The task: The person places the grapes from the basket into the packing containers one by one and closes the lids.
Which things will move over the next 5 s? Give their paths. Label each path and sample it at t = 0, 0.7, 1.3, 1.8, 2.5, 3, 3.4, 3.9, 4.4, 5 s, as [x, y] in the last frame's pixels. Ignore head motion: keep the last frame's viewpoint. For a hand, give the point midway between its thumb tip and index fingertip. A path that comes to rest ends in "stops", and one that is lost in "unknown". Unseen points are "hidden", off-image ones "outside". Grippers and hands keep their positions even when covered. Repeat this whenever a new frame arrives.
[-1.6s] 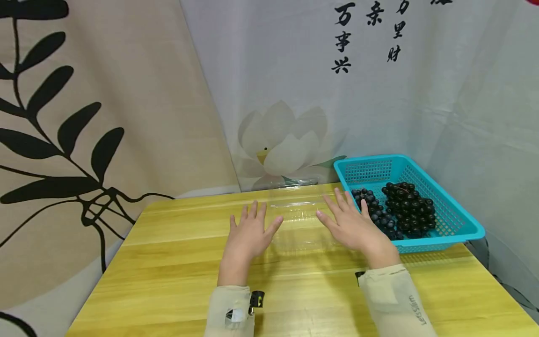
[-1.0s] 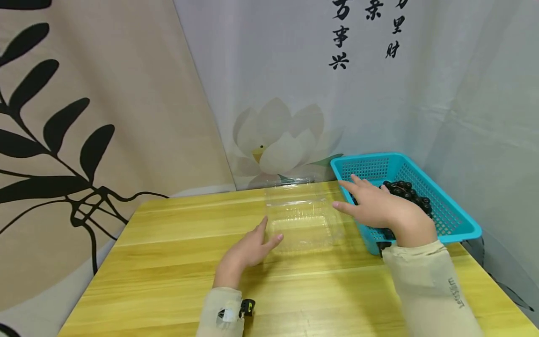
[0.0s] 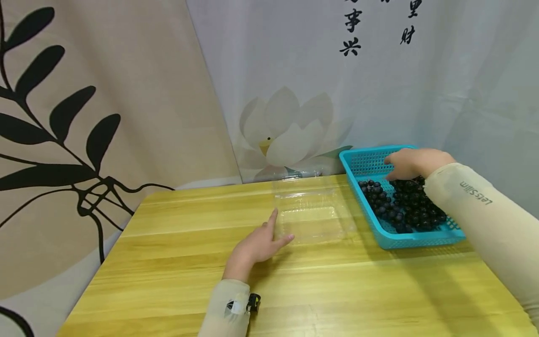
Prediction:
bunch of glossy black grapes: [417, 203] [417, 203] [421, 205] [424, 206] [420, 207] [420, 206] [422, 204] [423, 198] [431, 182] [428, 175]
right hand: [380, 173] [396, 177] [404, 183] [403, 184] [392, 181] [390, 183] [391, 181] [394, 172] [402, 157] [397, 148]

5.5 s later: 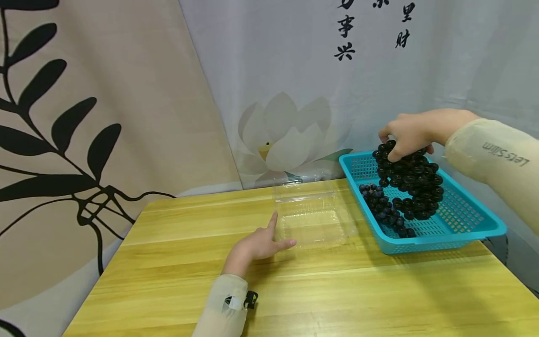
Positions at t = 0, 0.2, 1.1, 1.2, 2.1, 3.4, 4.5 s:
bunch of glossy black grapes: [412, 179] [406, 179] [399, 175] [398, 174] [382, 174] [367, 173] [341, 179]
right hand: [378, 150] [373, 151] [365, 148] [364, 148] [352, 150] [339, 150] [318, 157]

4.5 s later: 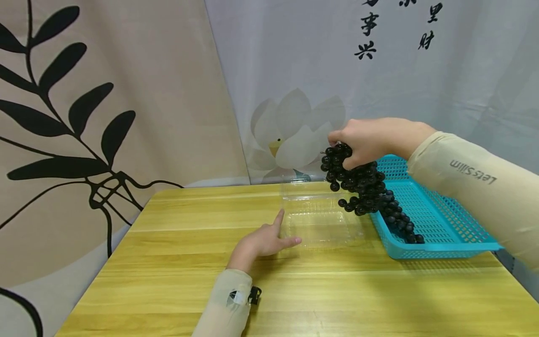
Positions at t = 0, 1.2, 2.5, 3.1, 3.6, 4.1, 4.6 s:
bunch of glossy black grapes: [356, 180] [345, 196] [329, 213] [323, 219] [320, 220] stops
right hand: [334, 157] [316, 180] [304, 205] [298, 209] [292, 209] stops

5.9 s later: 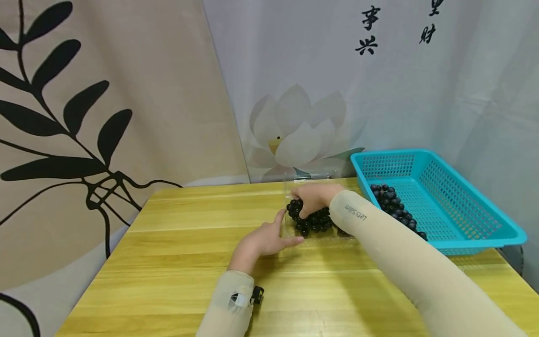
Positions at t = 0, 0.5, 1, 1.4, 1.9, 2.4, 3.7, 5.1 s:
right hand: [292, 209] [293, 206] [299, 198] [322, 169] [351, 157] [373, 179] unknown

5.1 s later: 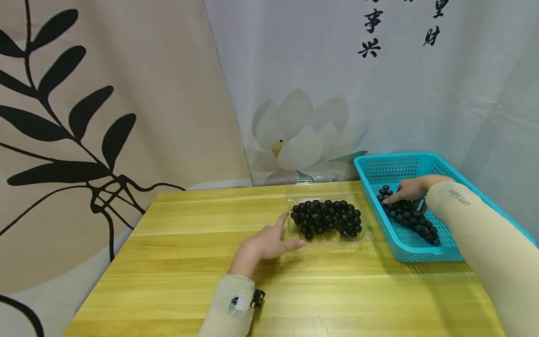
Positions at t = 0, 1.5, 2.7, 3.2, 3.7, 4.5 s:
bunch of dusky purple grapes: [408, 215] [409, 217] [408, 219] [417, 216] [420, 214] [425, 209]
right hand: [386, 197] [385, 198] [388, 204] [396, 201] unknown

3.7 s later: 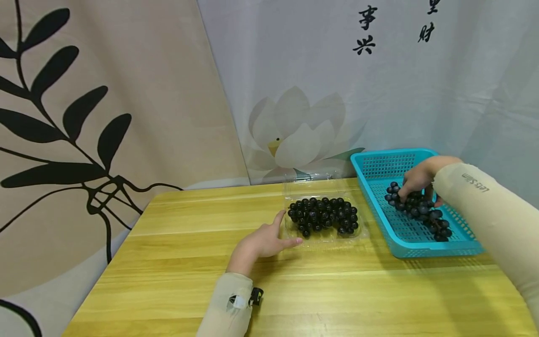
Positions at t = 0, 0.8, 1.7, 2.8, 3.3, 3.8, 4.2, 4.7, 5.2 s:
bunch of dusky purple grapes: [416, 210] [421, 205] [420, 198] [417, 193] [411, 188] [391, 185] [375, 184] [358, 189] [349, 195]

